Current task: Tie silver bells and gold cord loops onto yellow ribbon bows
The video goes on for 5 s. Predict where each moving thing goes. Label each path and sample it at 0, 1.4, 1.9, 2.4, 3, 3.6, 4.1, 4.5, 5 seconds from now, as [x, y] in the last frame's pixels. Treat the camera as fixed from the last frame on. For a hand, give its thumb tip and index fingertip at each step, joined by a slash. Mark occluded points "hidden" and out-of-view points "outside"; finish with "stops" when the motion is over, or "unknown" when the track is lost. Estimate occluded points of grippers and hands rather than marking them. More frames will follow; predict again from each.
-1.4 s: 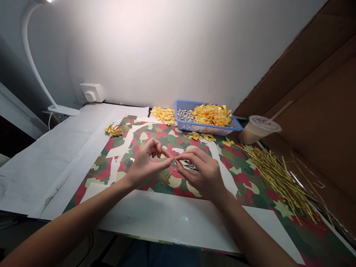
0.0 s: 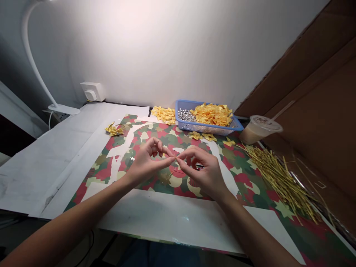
left hand: [174, 157]/[160, 153] [176, 157]/[158, 152] [177, 157]/[159, 153] [175, 157]/[158, 153] [174, 155]/[156, 151] [174, 156]/[157, 151] [173, 152]/[169, 146] [175, 153]/[170, 147] [175, 153]/[167, 148]

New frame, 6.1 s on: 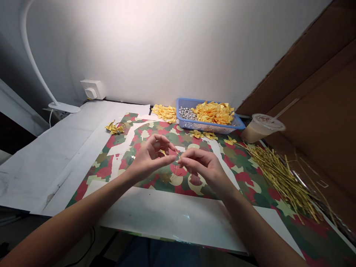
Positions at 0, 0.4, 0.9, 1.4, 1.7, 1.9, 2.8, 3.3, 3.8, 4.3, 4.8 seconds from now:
right hand: [182, 158]/[180, 165] [182, 163]/[185, 171] [183, 162]/[185, 169] [180, 160]/[179, 165] [178, 159]/[178, 156] [180, 158]/[179, 158] [180, 158]/[179, 160] stops

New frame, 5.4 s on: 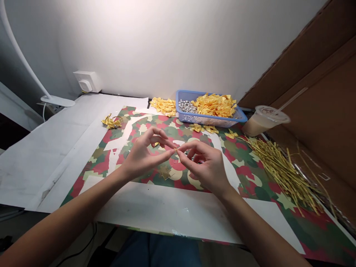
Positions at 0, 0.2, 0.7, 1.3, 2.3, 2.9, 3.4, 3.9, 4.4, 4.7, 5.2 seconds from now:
left hand: [176, 151]/[168, 142] [175, 151]/[165, 144] [172, 149]/[162, 144] [172, 150]/[165, 147] [170, 150]/[168, 146] [170, 149]/[168, 145] [173, 149]/[168, 146] [173, 150]/[169, 147] [171, 149]/[169, 147] [172, 151]/[169, 150] [175, 153]/[163, 147]

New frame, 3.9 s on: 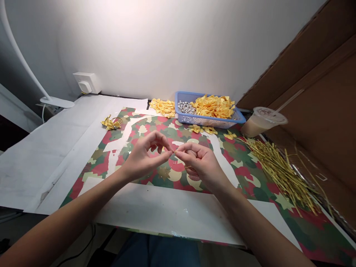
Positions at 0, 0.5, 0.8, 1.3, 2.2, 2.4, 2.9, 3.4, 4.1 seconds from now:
left hand: [173, 151]/[169, 148] [170, 151]/[168, 148] [171, 153]/[168, 151] [174, 154]/[163, 148] [175, 154]/[161, 147] [175, 153]/[162, 147] [174, 153]/[160, 147] [173, 153]/[159, 146] [172, 156]/[163, 151]

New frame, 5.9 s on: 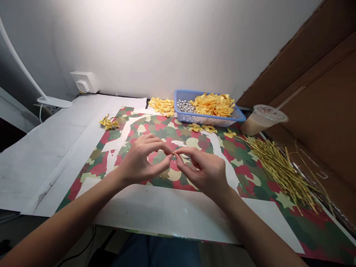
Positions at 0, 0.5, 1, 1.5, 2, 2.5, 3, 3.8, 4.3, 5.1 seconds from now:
thin gold cord: [172, 154] [173, 154] [172, 154] [171, 154] [173, 156] [178, 156] [176, 157] [180, 159] [177, 172] [173, 169]
left hand: [170, 155]/[172, 160] [171, 155]/[171, 161] [169, 154]/[170, 160] [168, 153]/[169, 159] [168, 154]/[168, 161] [173, 157]/[176, 157] [169, 154]/[169, 157] [175, 159]/[173, 161] [177, 174]/[171, 172] [169, 166]/[172, 168]
right hand: [178, 154]/[176, 155] [178, 155]/[175, 156] [177, 155]/[175, 156] [179, 154]/[177, 157] [178, 157]/[177, 159] [179, 156]/[178, 158] [179, 158]/[179, 160] [178, 159]/[179, 161] [179, 169]/[180, 175] [180, 167]/[182, 172]

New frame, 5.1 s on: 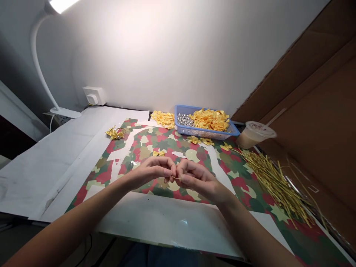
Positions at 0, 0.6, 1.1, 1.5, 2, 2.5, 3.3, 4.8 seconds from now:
thin gold cord: [176, 178] [176, 180] [175, 182] [175, 175] [178, 175] [170, 160] [169, 182] [211, 144]
left hand: [172, 175]/[175, 177] [171, 181]/[171, 188] [169, 181]/[169, 187] [170, 176]/[167, 182] [177, 173]/[176, 178] [160, 149]/[155, 156] [139, 131]/[137, 137] [154, 159]/[155, 155]
right hand: [182, 176]/[183, 181] [179, 179]/[180, 182] [181, 182]/[180, 184] [182, 175]/[184, 180] [180, 174]/[182, 178] [181, 168]/[184, 173] [170, 184]/[172, 184] [215, 138]/[213, 137]

